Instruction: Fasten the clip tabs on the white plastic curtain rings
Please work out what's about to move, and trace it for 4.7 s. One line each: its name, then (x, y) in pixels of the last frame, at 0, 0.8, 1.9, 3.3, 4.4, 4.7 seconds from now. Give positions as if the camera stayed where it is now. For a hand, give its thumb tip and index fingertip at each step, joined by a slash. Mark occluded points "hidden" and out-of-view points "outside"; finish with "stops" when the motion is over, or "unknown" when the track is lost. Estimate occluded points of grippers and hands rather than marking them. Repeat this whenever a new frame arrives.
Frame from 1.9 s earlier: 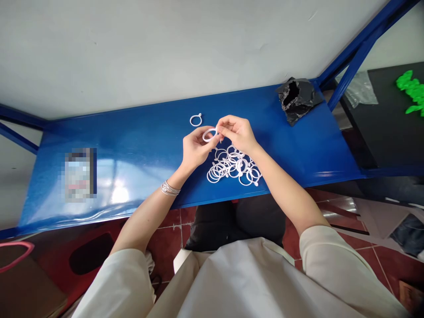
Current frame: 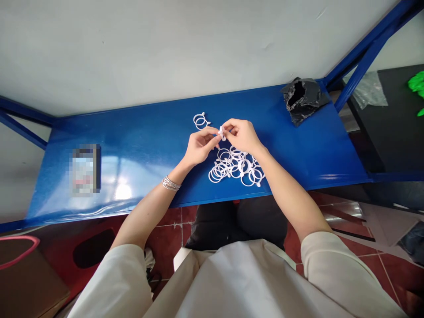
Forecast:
white plastic curtain ring: (221, 134) (215, 141) (212, 132) (202, 125) (199, 122) (197, 125)
left hand: (222, 136)/(220, 137) (222, 138)/(209, 148) (219, 134)/(217, 133) (211, 131)/(203, 119) (200, 118)/(197, 122) (195, 117)/(194, 116)
right hand: (215, 131)/(220, 133) (208, 126)/(225, 143) (215, 126)/(216, 131) (217, 132)/(219, 129) (215, 150)/(217, 148) (217, 147)/(218, 151)

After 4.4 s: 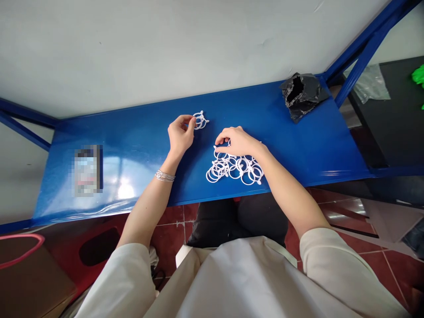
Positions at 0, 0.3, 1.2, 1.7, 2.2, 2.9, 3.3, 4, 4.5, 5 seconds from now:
white plastic curtain ring: hidden (221, 147) (214, 141) (212, 132) (215, 131) (215, 134) (194, 122) stops
white plastic curtain ring: hidden hidden hidden hidden hidden hidden (231, 142) (230, 139) (222, 137) (218, 137)
left hand: (198, 116)/(195, 120) (193, 116)/(192, 115) (221, 140)/(212, 143) (217, 130)/(211, 137) (222, 136)/(212, 125) (225, 137)/(217, 133) (205, 125)/(196, 115) (201, 123)/(191, 113) (221, 131)/(218, 129) (220, 133)/(214, 142)
right hand: (214, 148)/(216, 146) (216, 145)/(217, 149) (208, 143)/(219, 145) (209, 129)/(215, 127) (216, 122)/(215, 126) (213, 125)/(216, 130) (217, 124)/(221, 121) (231, 139)/(228, 138) (217, 130)/(222, 129) (215, 138)/(219, 137)

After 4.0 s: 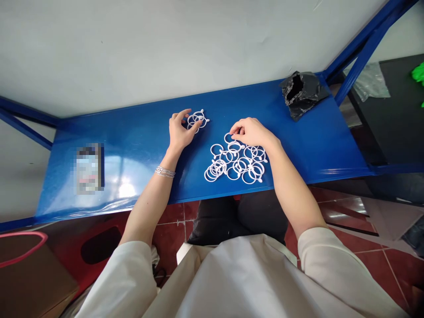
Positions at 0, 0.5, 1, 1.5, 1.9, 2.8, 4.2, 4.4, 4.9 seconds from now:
white plastic curtain ring: (230, 138) (222, 135) (218, 135) (213, 129) (214, 129) (211, 130) (184, 122) stops
white plastic curtain ring: hidden hidden hidden hidden hidden hidden (233, 146) (233, 145) (224, 137)
left hand: (201, 122)/(191, 112) (222, 129)/(218, 128) (220, 131)/(214, 140) (213, 124)/(209, 140) (222, 133)/(216, 124) (219, 131)/(216, 126) (215, 131)/(212, 122) (226, 144)/(227, 137) (225, 140)/(223, 140)
right hand: (231, 138)/(229, 137) (218, 129)/(222, 127) (215, 137)/(219, 135) (214, 130)/(216, 122) (215, 125)/(218, 125) (215, 126)/(215, 123) (231, 145)/(230, 145) (228, 142)/(228, 143) (221, 128)/(224, 133)

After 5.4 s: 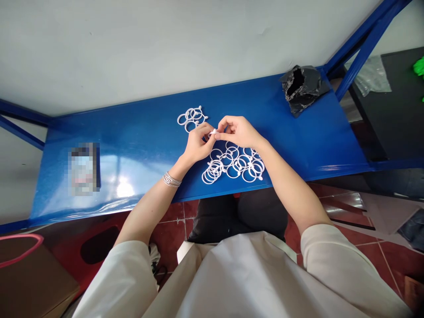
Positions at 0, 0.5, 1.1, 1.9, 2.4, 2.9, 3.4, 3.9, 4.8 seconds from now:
white plastic curtain ring: (214, 134) (218, 137) (215, 130) (214, 132) (188, 118) (190, 120) hidden hidden hidden
white plastic curtain ring: hidden hidden hidden hidden hidden hidden (227, 133) (225, 139) (215, 134)
left hand: (223, 131)/(214, 140) (217, 135)/(205, 140) (216, 123)/(212, 126) (225, 136)/(218, 126) (199, 121)/(191, 111) (199, 123)/(192, 110) (216, 136)/(220, 127) (224, 141)/(226, 140) (222, 134)/(214, 144)
right hand: (209, 140)/(219, 132) (212, 136)/(219, 139) (209, 123)/(211, 124) (213, 126)/(217, 128) (219, 116)/(220, 111) (225, 142)/(226, 137) (221, 129)/(224, 130) (220, 129)/(223, 130) (212, 122)/(220, 137)

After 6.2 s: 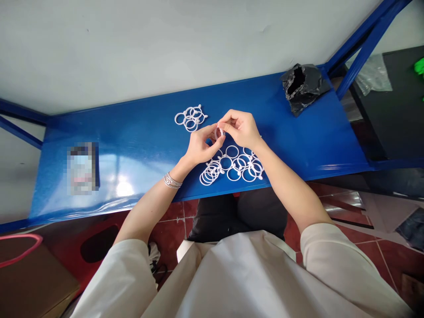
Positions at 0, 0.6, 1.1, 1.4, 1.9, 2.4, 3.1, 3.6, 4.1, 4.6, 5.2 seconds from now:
white plastic curtain ring: (218, 133) (195, 119) hidden hidden hidden hidden hidden hidden hidden hidden hidden
white plastic curtain ring: (232, 151) (232, 151) (226, 139) (221, 136) (214, 135) (217, 134) (215, 128) (220, 130) (219, 131) (195, 119) (195, 121)
white plastic curtain ring: (216, 155) (216, 155) (216, 155) (216, 155) (216, 155) (216, 155) (216, 155) (216, 155) (216, 155) (216, 155) (215, 135)
white plastic curtain ring: (226, 163) (226, 163) (226, 163) (226, 163) (226, 163) (226, 163) (226, 163) (226, 163) (226, 163) (226, 163) (217, 146)
left hand: (226, 135)/(223, 138) (207, 122)/(199, 110) (214, 129)/(213, 120) (224, 135)/(222, 135) (218, 132)/(213, 136) (218, 127)/(202, 140) (222, 128)/(220, 137) (227, 131)/(224, 137) (226, 132)/(223, 139) (203, 120)/(194, 110) (202, 123)/(195, 111)
right hand: (211, 122)/(221, 128) (218, 139)/(222, 135) (222, 137)/(225, 137) (217, 137)/(220, 133) (207, 136)/(218, 132) (211, 129)/(228, 133) (211, 125)/(219, 125) (213, 120)/(220, 123) (212, 121)/(218, 125) (213, 150)/(213, 146) (214, 131)/(219, 130)

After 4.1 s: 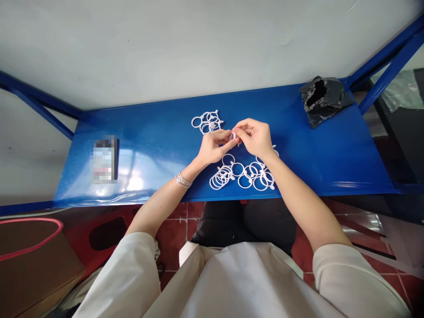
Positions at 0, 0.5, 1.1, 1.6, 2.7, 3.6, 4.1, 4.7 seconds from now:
white plastic curtain ring: (235, 137) (211, 123) (210, 125) hidden hidden hidden hidden hidden
white plastic curtain ring: (228, 160) (228, 160) (230, 140) (236, 130) (231, 141) (230, 136) (234, 133) (225, 131)
white plastic curtain ring: (237, 169) (237, 169) (230, 151) (231, 155) stops
left hand: (242, 139)/(236, 144) (218, 125)/(210, 115) (217, 128)/(211, 116) (234, 132)/(232, 134) (238, 137)/(228, 145) (233, 129)/(230, 140) (240, 139)/(234, 136) (234, 135)/(228, 124)
right hand: (229, 127)/(234, 131) (225, 154)/(226, 150) (229, 136)/(233, 136) (233, 125)/(234, 123) (226, 140)/(236, 141) (227, 135)/(231, 133) (231, 128)/(230, 132) (229, 127)/(229, 124)

